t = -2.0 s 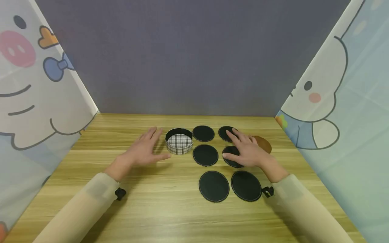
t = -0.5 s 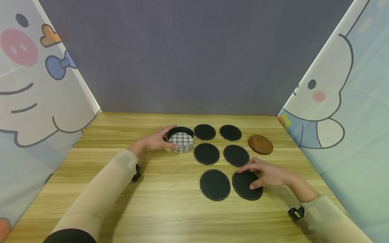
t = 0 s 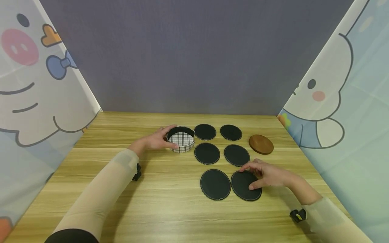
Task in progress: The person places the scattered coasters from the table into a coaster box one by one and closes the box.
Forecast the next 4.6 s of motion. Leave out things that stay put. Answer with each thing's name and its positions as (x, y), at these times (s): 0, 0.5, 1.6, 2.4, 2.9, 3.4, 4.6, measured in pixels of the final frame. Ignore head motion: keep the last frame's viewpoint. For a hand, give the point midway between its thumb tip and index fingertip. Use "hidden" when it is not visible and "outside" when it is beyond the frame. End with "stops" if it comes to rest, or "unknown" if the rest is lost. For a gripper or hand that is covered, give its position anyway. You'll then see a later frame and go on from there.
round black coaster: (246, 185) (246, 185) (242, 163) (225, 149) (217, 146) (211, 142) (196, 134)
right hand: (247, 183) (247, 194) (243, 169) (223, 153) (215, 149) (209, 145) (194, 137)

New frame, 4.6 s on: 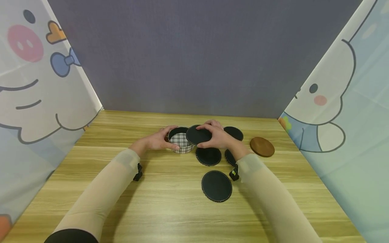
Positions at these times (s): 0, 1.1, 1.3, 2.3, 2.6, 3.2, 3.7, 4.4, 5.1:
round black coaster: (199, 135) (184, 137) (182, 137) (182, 137) (182, 137) (182, 137) (182, 139) stops
right hand: (196, 138) (181, 139) (180, 138) (179, 138) (179, 138) (179, 139) (180, 139) (200, 150) (218, 183)

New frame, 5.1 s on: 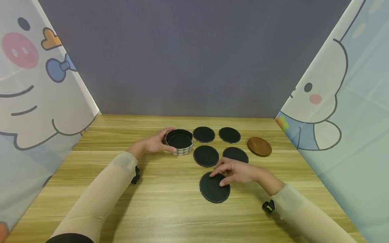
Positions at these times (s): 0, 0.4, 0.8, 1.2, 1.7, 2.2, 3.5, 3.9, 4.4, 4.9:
round black coaster: (215, 187) (214, 188) (210, 190) (206, 190) (207, 189) (207, 190) (207, 166) (206, 157) (205, 149) (201, 143)
right hand: (216, 184) (215, 189) (211, 191) (208, 192) (206, 199) (206, 198) (205, 172) (203, 162) (202, 152) (198, 145)

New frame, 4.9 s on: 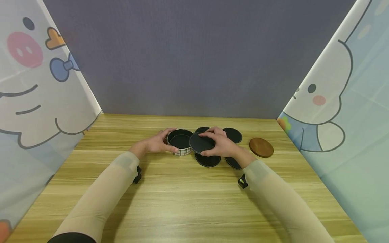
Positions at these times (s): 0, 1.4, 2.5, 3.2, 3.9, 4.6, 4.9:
round black coaster: (203, 143) (186, 137) (181, 138) stops
right hand: (200, 145) (182, 138) (178, 140) (178, 140) (179, 141) (199, 146) (209, 149)

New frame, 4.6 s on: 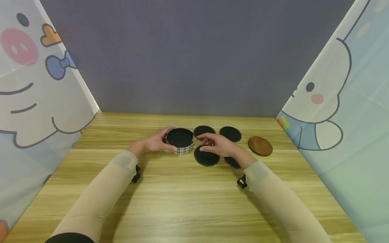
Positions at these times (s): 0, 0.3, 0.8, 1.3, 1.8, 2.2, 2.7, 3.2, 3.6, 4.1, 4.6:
right hand: (198, 145) (208, 148) (231, 153) (236, 158) (236, 162) (236, 163) (235, 164) (238, 170) (237, 170) (235, 166) (230, 158)

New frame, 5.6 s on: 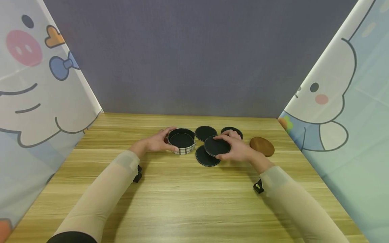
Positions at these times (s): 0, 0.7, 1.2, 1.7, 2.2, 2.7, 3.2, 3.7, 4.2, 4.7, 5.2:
round black coaster: (217, 146) (204, 141) (195, 139) (187, 138) (182, 138) stops
right hand: (215, 149) (201, 144) (192, 142) (183, 140) (179, 140) (179, 140) (179, 141) (179, 143) (185, 144) (207, 151) (211, 162)

